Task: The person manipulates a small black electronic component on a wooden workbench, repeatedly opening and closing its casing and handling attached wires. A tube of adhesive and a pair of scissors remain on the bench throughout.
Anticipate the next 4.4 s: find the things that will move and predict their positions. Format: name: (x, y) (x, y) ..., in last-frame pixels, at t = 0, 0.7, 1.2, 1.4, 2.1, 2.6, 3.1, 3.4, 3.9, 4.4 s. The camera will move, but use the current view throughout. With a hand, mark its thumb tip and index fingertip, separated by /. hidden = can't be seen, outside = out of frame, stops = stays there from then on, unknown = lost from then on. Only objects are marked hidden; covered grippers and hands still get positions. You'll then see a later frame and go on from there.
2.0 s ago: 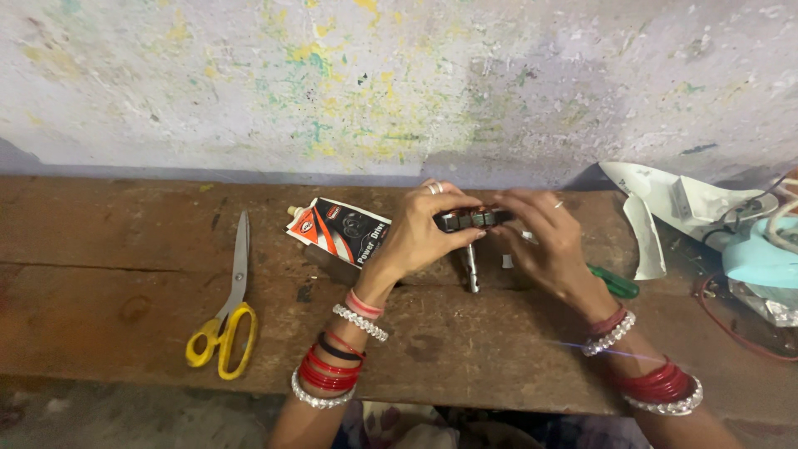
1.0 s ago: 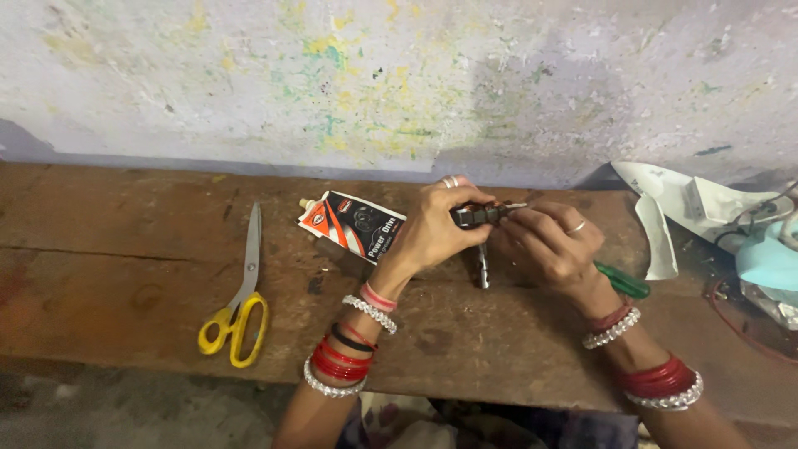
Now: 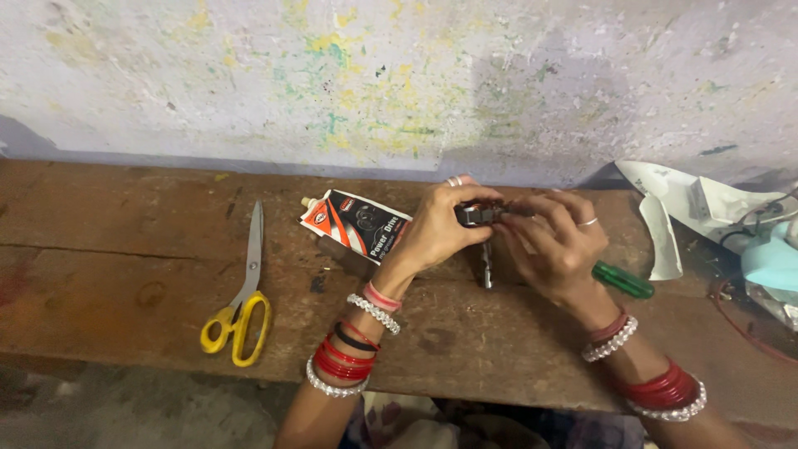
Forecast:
black round motor stator with metal shaft: (486, 215) (493, 214) (493, 217) (499, 219) (502, 212) stops
left hand: (492, 230)/(497, 197) (492, 232)/(495, 197) (484, 227)/(493, 206) (493, 232)/(495, 213) (493, 226)/(503, 194) (496, 222)/(490, 196) (503, 220)/(499, 206) stops
right hand: (504, 221)/(509, 214) (526, 220)/(539, 197) (513, 229)/(516, 206) (518, 232)/(520, 204) (520, 224)/(523, 199) (515, 220)/(522, 191) (511, 219)/(517, 192) (514, 219)/(522, 195) (516, 218)/(518, 199) (515, 219)/(516, 200)

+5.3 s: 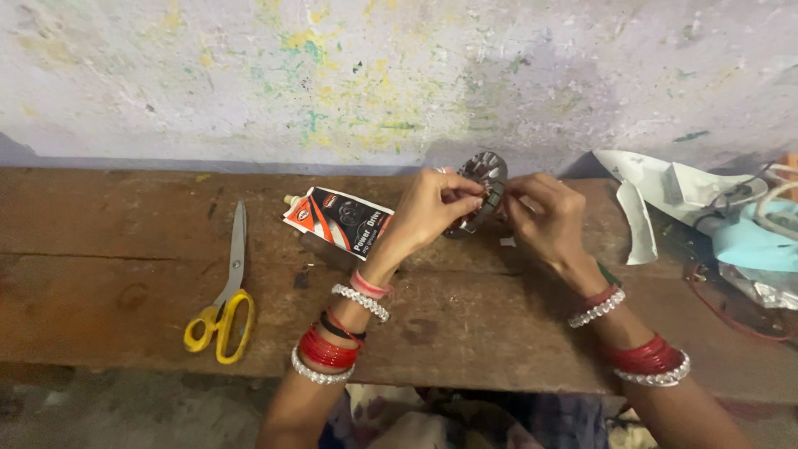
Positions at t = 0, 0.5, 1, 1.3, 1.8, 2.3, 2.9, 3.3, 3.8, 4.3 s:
right hand: (511, 194)/(509, 186) (496, 220)/(503, 221) (505, 210)/(501, 207) (501, 210)/(502, 204) (497, 217)/(501, 207) (506, 211)/(501, 211) (507, 212)/(503, 212) (506, 211)/(503, 210) (501, 210)/(499, 211) (497, 213)/(501, 207)

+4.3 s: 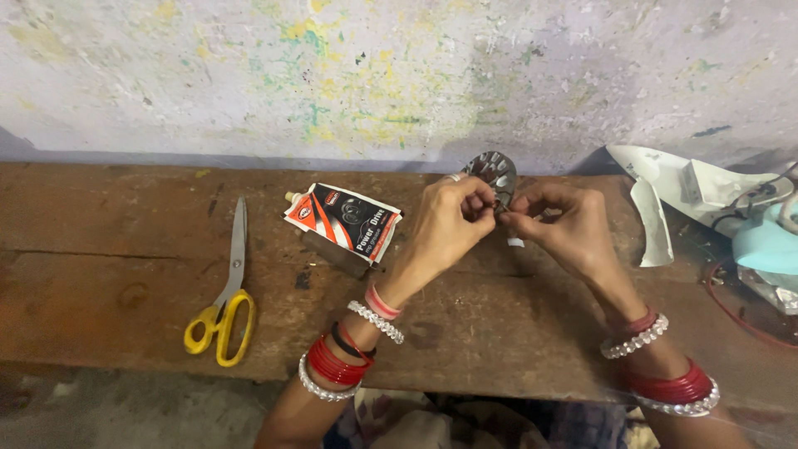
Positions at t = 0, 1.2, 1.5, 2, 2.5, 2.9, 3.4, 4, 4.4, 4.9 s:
left hand: (490, 211)/(487, 201) (491, 205)/(491, 196) (492, 210)/(490, 202) (490, 207)/(492, 195) (494, 213)/(495, 196) (479, 185)/(482, 177) (496, 210)/(486, 197) (499, 203)/(490, 201) (486, 183)/(489, 169) (482, 191)/(486, 182)
right hand: (510, 217)/(514, 210) (515, 210)/(517, 203) (515, 215)/(519, 207) (535, 203)/(530, 190) (513, 228)/(503, 208) (483, 237)/(489, 224) (518, 205)/(542, 215) (506, 208)/(511, 179) (526, 199)/(536, 174) (495, 213)/(506, 204)

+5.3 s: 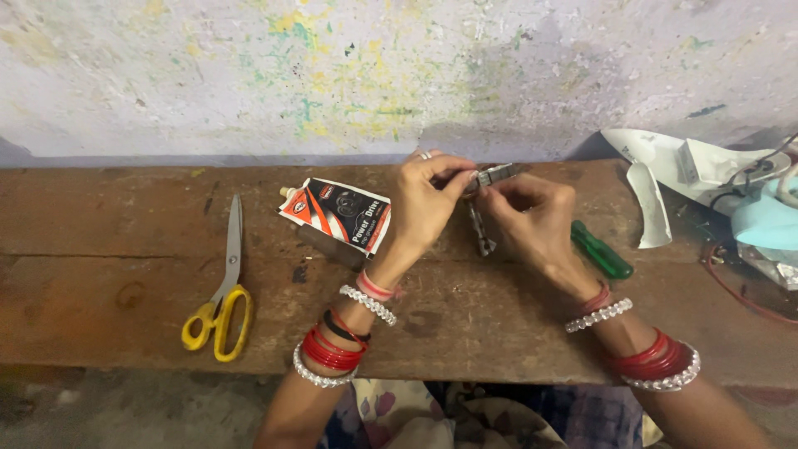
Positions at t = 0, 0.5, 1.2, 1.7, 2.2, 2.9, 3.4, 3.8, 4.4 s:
left hand: (469, 173)/(469, 162) (466, 175)/(472, 167) (467, 179)/(470, 168) (484, 176)/(478, 170) (472, 192)/(476, 180) (467, 193)/(480, 184) (482, 188)/(483, 179) (482, 186)/(489, 166) (480, 177)/(488, 170)
right hand: (486, 191)/(490, 188) (502, 186)/(496, 187) (499, 186)/(498, 183) (501, 181)/(505, 168) (501, 193)/(501, 164) (477, 209)/(494, 202) (468, 221)/(487, 177) (478, 206)/(491, 181) (495, 189)/(504, 192)

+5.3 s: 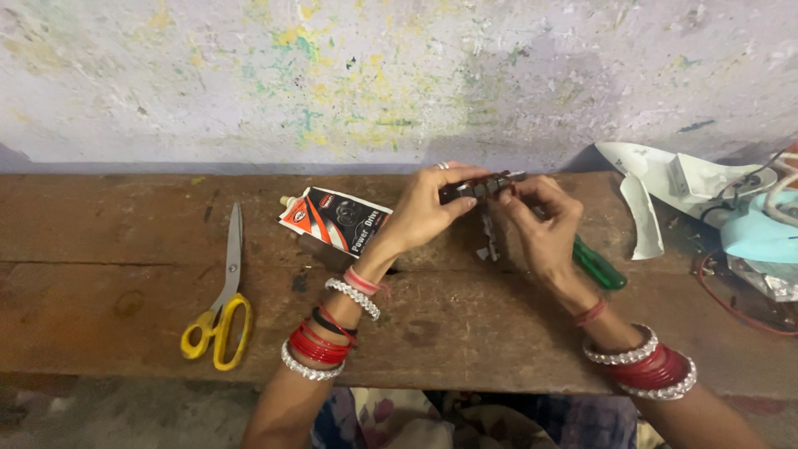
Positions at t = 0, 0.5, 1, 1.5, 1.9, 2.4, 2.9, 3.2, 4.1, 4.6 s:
left hand: (473, 204)/(488, 175) (478, 200)/(490, 170) (476, 204)/(493, 178) (484, 207)/(485, 175) (486, 209)/(486, 167) (472, 189)/(474, 183) (469, 196)/(481, 173) (473, 190)/(480, 184) (485, 198)/(487, 181) (473, 190)/(473, 179)
right hand: (507, 197)/(507, 195) (491, 205)/(501, 209) (492, 209)/(503, 207) (523, 180)/(509, 192) (532, 178)/(511, 191) (485, 201)/(501, 203) (486, 207)/(501, 190) (489, 200)/(497, 191) stops

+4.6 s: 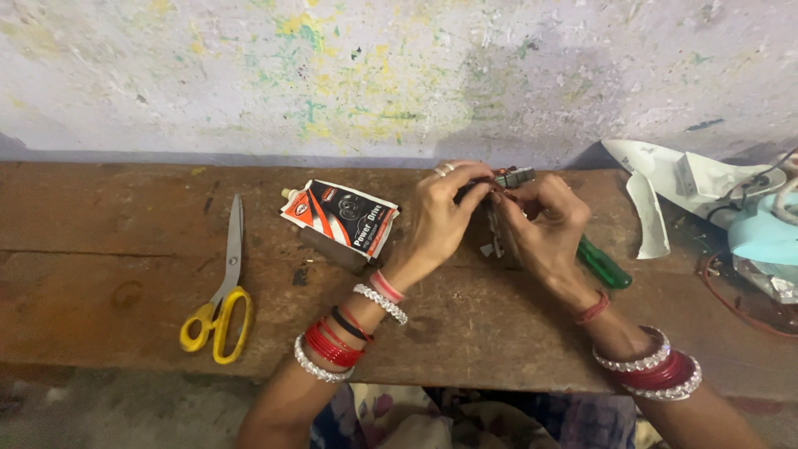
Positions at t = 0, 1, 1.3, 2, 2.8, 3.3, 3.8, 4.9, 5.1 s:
left hand: (485, 185)/(486, 174) (498, 186)/(498, 179) (501, 196)/(499, 176) (495, 196)/(492, 155) (498, 194)/(492, 171) (502, 205)/(504, 174) (487, 187)/(488, 180) (476, 181)/(473, 161) (496, 195)/(505, 166)
right hand: (500, 193)/(515, 196) (507, 193)/(515, 193) (511, 193)/(516, 182) (518, 188)/(527, 157) (536, 178)/(531, 171) (523, 202)/(512, 174) (512, 199)/(520, 198) (522, 183)/(524, 176) (516, 189)/(519, 178)

